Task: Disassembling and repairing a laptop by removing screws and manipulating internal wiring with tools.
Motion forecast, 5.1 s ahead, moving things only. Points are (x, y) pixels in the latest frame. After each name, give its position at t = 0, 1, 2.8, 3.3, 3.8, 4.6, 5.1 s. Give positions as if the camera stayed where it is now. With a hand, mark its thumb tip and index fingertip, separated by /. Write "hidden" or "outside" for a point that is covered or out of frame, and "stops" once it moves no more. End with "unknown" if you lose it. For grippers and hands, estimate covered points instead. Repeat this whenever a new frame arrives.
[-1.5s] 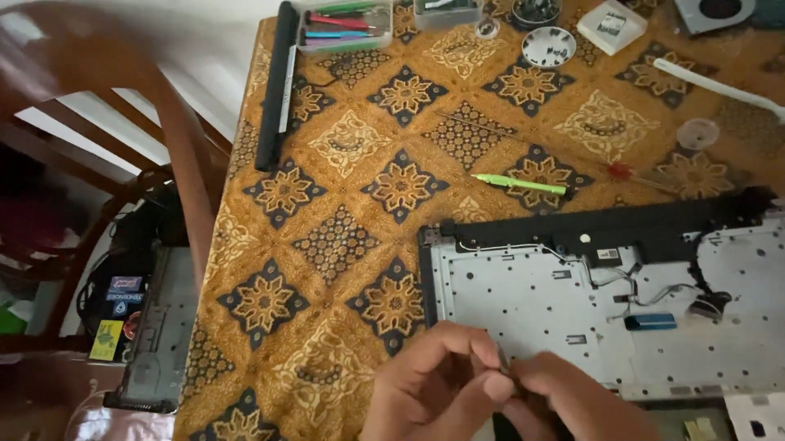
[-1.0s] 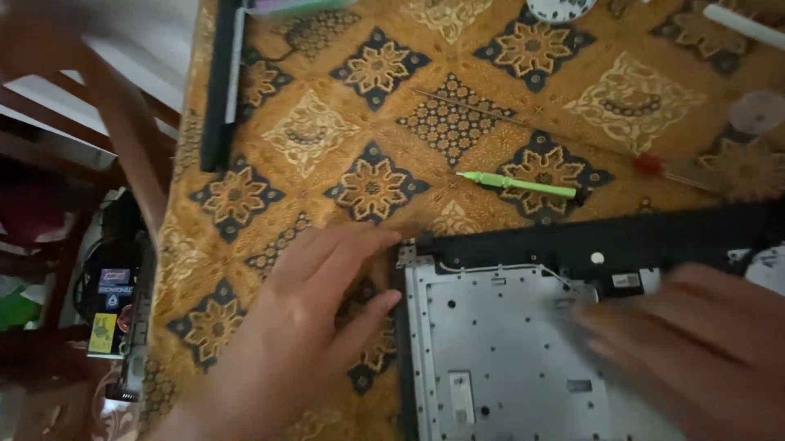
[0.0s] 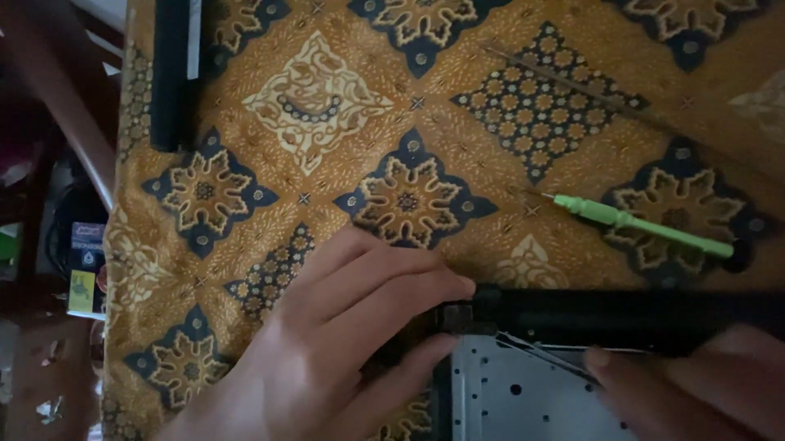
metal tweezers: (564, 364) (564, 361) (574, 338) (569, 342) (564, 347) (573, 366) (583, 360)
left hand: (449, 350)/(470, 283) (443, 350)/(463, 281) (447, 339)/(468, 278) (450, 334)/(470, 278) (451, 346)/(472, 290) (556, 390)/(569, 364) (565, 383)/(564, 367)
right hand: (606, 434)/(585, 360) outside/(582, 365) outside/(595, 342) unknown

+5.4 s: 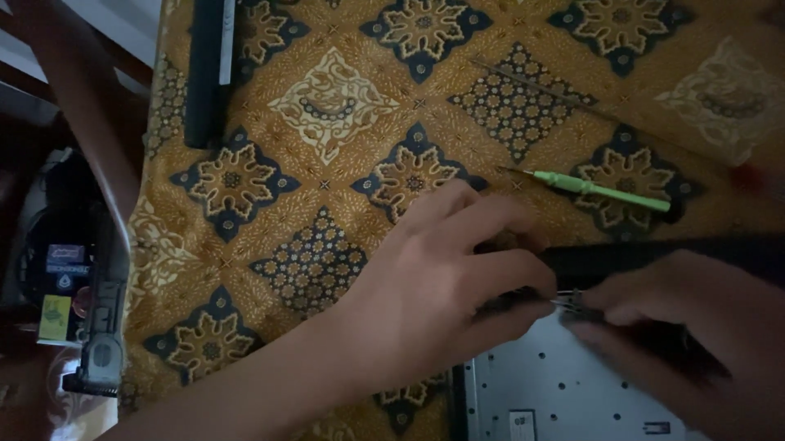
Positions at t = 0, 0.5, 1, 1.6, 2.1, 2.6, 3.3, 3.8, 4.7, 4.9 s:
green precision screwdriver: (597, 190) (597, 190) (597, 190) (597, 190) (597, 190) (597, 190) (591, 286) stops
metal tweezers: (579, 310) (571, 310) (569, 311) (572, 314) (547, 314) (624, 347) (621, 340) (617, 330) stops
left hand: (556, 299)/(547, 294) (492, 303)/(507, 239) (474, 299)/(498, 238) (523, 319)/(555, 272) (586, 337)/(583, 331) (534, 354)/(573, 300) (542, 412)/(577, 332) (539, 405)/(576, 333) (538, 396)/(577, 328) (543, 412)/(571, 331)
right hand: (581, 337)/(603, 315) (628, 361)/(604, 316) (621, 393)/(586, 315) (586, 337)/(575, 308) (624, 366)/(586, 320) (663, 350)/(632, 314) (662, 294)/(613, 250) (647, 324)/(592, 243) (643, 334)/(585, 250) (632, 326)/(581, 253)

